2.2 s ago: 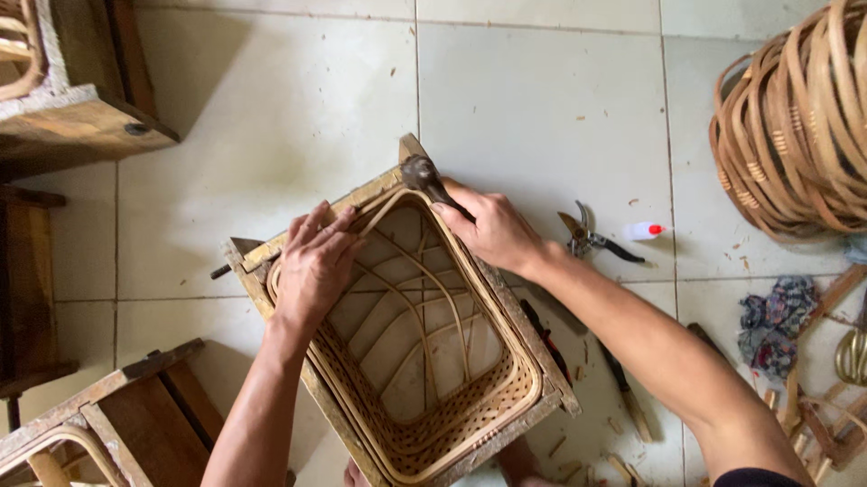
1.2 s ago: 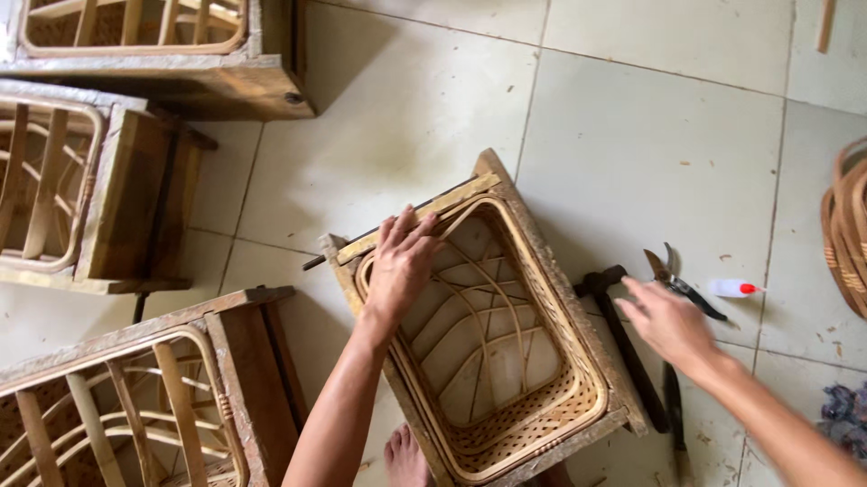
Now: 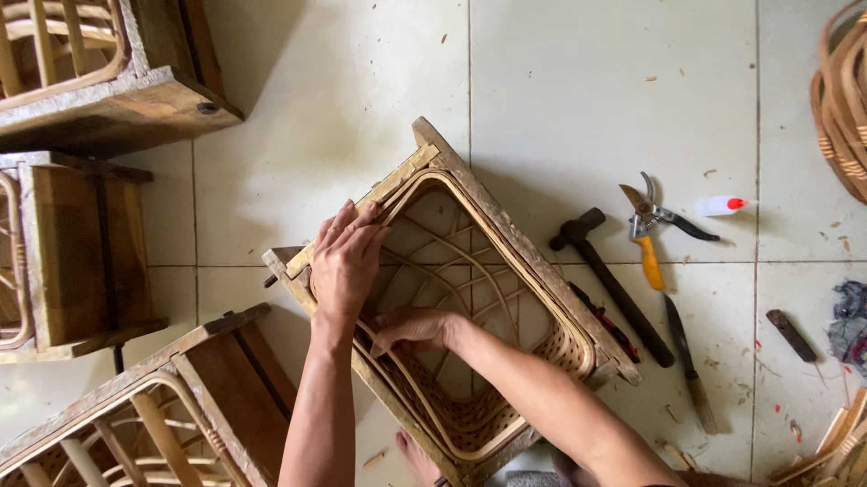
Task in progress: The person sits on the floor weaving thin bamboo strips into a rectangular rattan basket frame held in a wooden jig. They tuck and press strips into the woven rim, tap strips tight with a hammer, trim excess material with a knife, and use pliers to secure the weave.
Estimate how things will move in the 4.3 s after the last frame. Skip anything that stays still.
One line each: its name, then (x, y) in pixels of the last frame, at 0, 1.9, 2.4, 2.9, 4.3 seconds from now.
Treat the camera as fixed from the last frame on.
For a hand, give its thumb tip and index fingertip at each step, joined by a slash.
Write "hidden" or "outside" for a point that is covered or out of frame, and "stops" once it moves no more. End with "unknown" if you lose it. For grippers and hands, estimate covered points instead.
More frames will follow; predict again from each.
rattan basket in wooden jig: (450, 311) hidden hidden (422, 313) (436, 308)
long thin bamboo strip: hidden outside (806, 406) (772, 404) (521, 253)
right hand: (359, 355)/(353, 346) outside (803, 481)/(801, 473) (741, 433)/(744, 432) (509, 252)/(494, 209)

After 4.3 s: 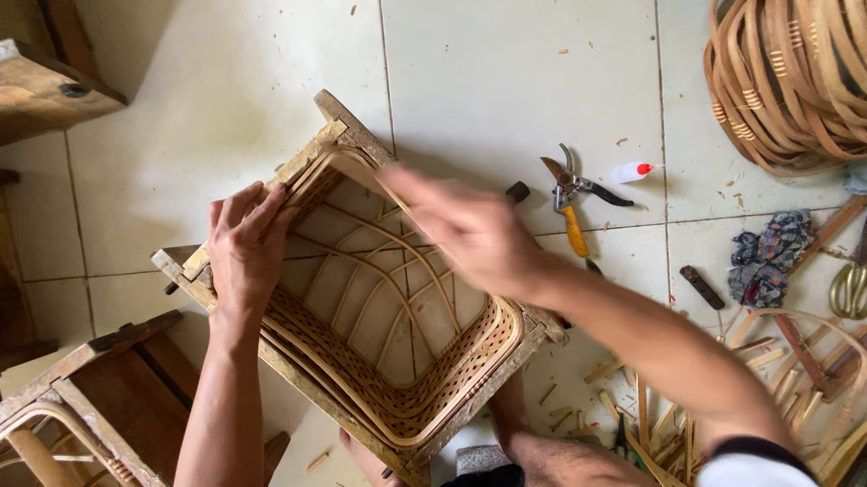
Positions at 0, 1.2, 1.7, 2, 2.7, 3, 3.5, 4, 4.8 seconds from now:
rattan basket in wooden jig: (366, 291) (367, 289) (371, 294) (364, 298) (355, 321) (353, 323) (391, 306) (434, 307) (430, 308)
dark hammer: (519, 198) (519, 198) (519, 198) (519, 198) (519, 198) (551, 252) (667, 250) (399, 403) (392, 319)
long thin bamboo strip: (420, 216) (408, 245) (409, 253) (415, 259) (402, 274) stops
left hand: (289, 212)/(281, 187) (292, 211)/(280, 168) (274, 227)/(303, 185) (290, 230)/(262, 172) (242, 312)/(206, 331) (242, 324)/(203, 339) (271, 294)/(237, 309) (307, 322)/(275, 337) (294, 342)/(267, 357)
right hand: (423, 223)/(403, 180) (354, 231)/(338, 208) (355, 234)/(339, 213) (357, 243)/(347, 206) (543, 293)/(536, 263) (515, 230)/(524, 211) (605, 191)/(606, 200) (409, 325)/(370, 339) (365, 258)/(351, 265)

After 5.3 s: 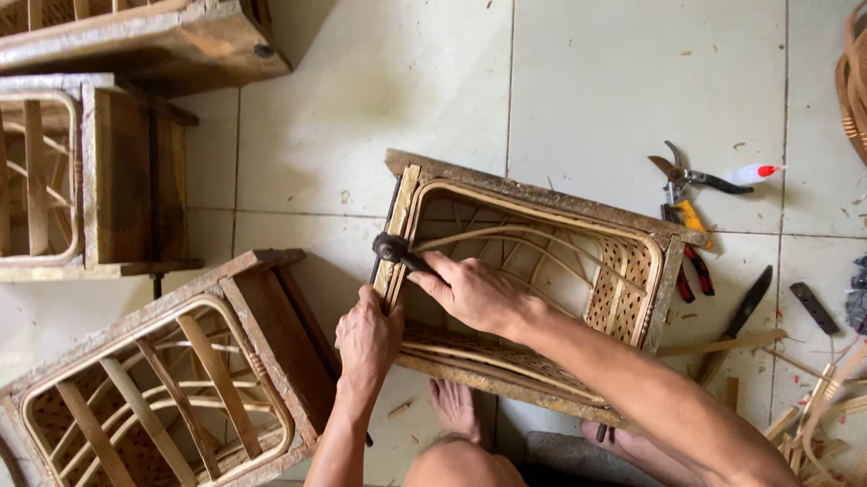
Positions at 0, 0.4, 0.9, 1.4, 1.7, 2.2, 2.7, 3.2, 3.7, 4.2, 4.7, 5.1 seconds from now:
rattan basket in wooden jig: (526, 287) (520, 281) (497, 287) (461, 300) (453, 298) (434, 301) (465, 303) (493, 295) (463, 289) (496, 296) (514, 293) (518, 289)
dark hammer: (461, 281) (539, 330) (427, 396) (745, 416) (712, 420) (697, 435) (696, 426) (697, 408) stops
red-handled pliers: (687, 254) (687, 254) (687, 254) (687, 254) (687, 254) (687, 254) (687, 254) (687, 254) (687, 254) (711, 269) (480, 225) (469, 216)
left hand: (400, 300)/(377, 311) (401, 304)/(374, 317) (347, 295)/(369, 310) (510, 415)/(523, 360) (495, 418)/(513, 367) (468, 412)/(490, 377) (514, 416)/(532, 363) (353, 266)/(346, 250) (374, 243)/(368, 235) (384, 247)/(374, 222) (405, 240)/(389, 213) (413, 239)/(395, 208)
right hand: (420, 278)/(425, 278) (502, 331)/(483, 300) (425, 409)/(418, 376) (686, 383)/(672, 369) (664, 394)/(658, 366) (671, 419)/(677, 393) (673, 409)/(693, 391) (705, 394)/(713, 376) (703, 329)/(720, 304) (691, 286)/(694, 290) (532, 245)/(533, 251) (508, 232)/(518, 229)

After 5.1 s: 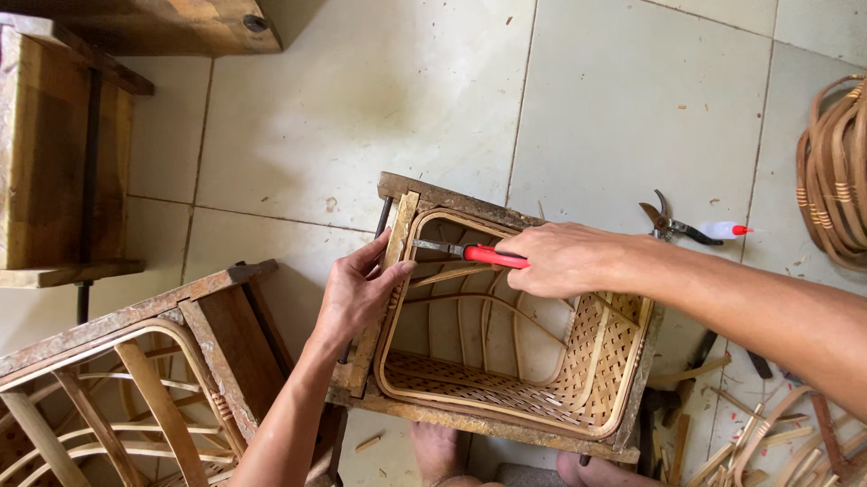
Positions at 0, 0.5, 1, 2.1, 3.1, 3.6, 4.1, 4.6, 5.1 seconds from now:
rattan basket in wooden jig: (504, 322) (503, 323) (500, 324) (491, 322) (440, 315) (474, 322) (455, 320) (463, 326) (472, 333)
red-handled pliers: (477, 253) (474, 256) (468, 254) (494, 236) (636, 346) (631, 336) stops
black-bladed knife with wooden handle: (694, 368) (694, 368) (694, 368) (694, 368) (694, 368) (694, 368) (704, 378) (733, 330) (653, 251)
left hand: (411, 267)/(389, 228) (407, 268)/(386, 233) (408, 266)/(390, 228) (410, 253)/(385, 229) (539, 266)/(512, 214) (468, 287)/(466, 253) (457, 283)/(459, 254) (488, 265)/(479, 234) (502, 266)/(484, 237)
right hand: (521, 279)/(530, 276) (524, 279)/(532, 280) (515, 273)/(517, 277) (501, 258)/(537, 267) (629, 361)/(636, 350) (739, 436)/(726, 432) (696, 363)/(706, 366) (714, 330)/(711, 329) (585, 231)/(571, 238)

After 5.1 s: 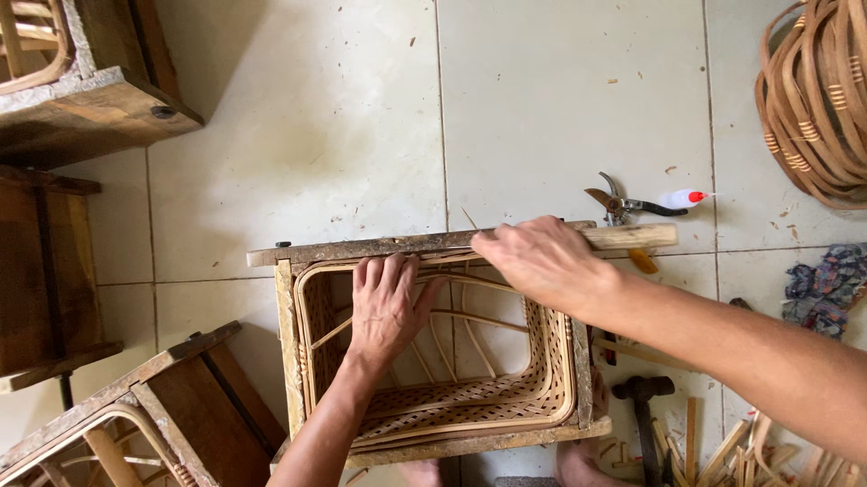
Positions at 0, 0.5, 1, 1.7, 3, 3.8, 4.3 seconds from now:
rattan basket in wooden jig: (436, 349) (441, 348) (434, 354) (434, 343) (417, 332) (420, 342) (432, 338)
black-bladed knife with wooden handle: (576, 239) (520, 178) (655, 232) (709, 370) (712, 356) stops
short flat bamboo strip: (650, 357) (650, 357) (650, 357) (650, 357) (654, 359) (560, 315) (544, 317)
left hand: (439, 281)/(413, 257) (416, 288)/(369, 209) (424, 274)/(378, 242) (477, 459)/(463, 388) (454, 432)/(469, 383) (465, 449)/(471, 410) (470, 401)/(483, 365)
right hand: (511, 231)/(499, 240) (470, 228)/(487, 228) (568, 241)/(562, 229) (680, 349)/(694, 323) (649, 358)/(644, 344) (569, 271)/(577, 237) (533, 275)/(532, 241)

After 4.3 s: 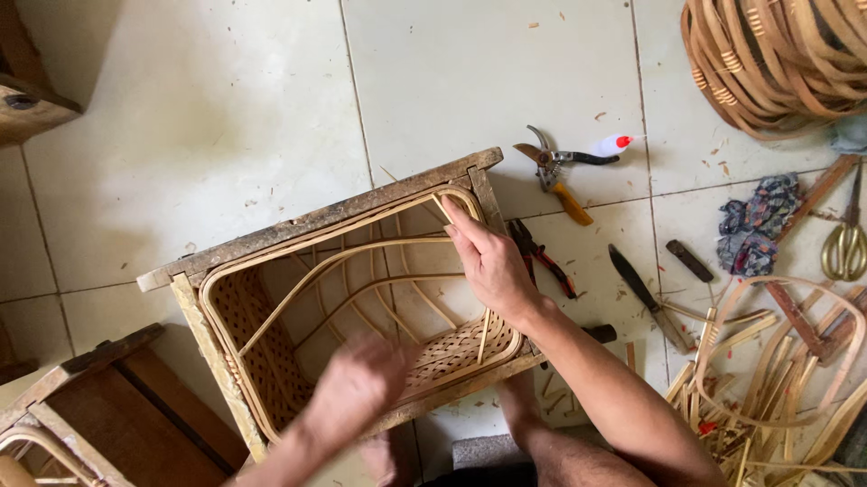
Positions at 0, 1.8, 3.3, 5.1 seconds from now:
rattan basket in wooden jig: (359, 311) (316, 315) (389, 252) hidden
long thin bamboo strip: hidden (741, 369) (357, 259) (360, 299)
left hand: (404, 370)/(415, 332) (246, 376)/(205, 363) (257, 348)/(208, 333) unknown
right hand: (452, 235)/(447, 199) (778, 387)/(753, 373) (254, 325)/(222, 319) (613, 363)/(629, 351)

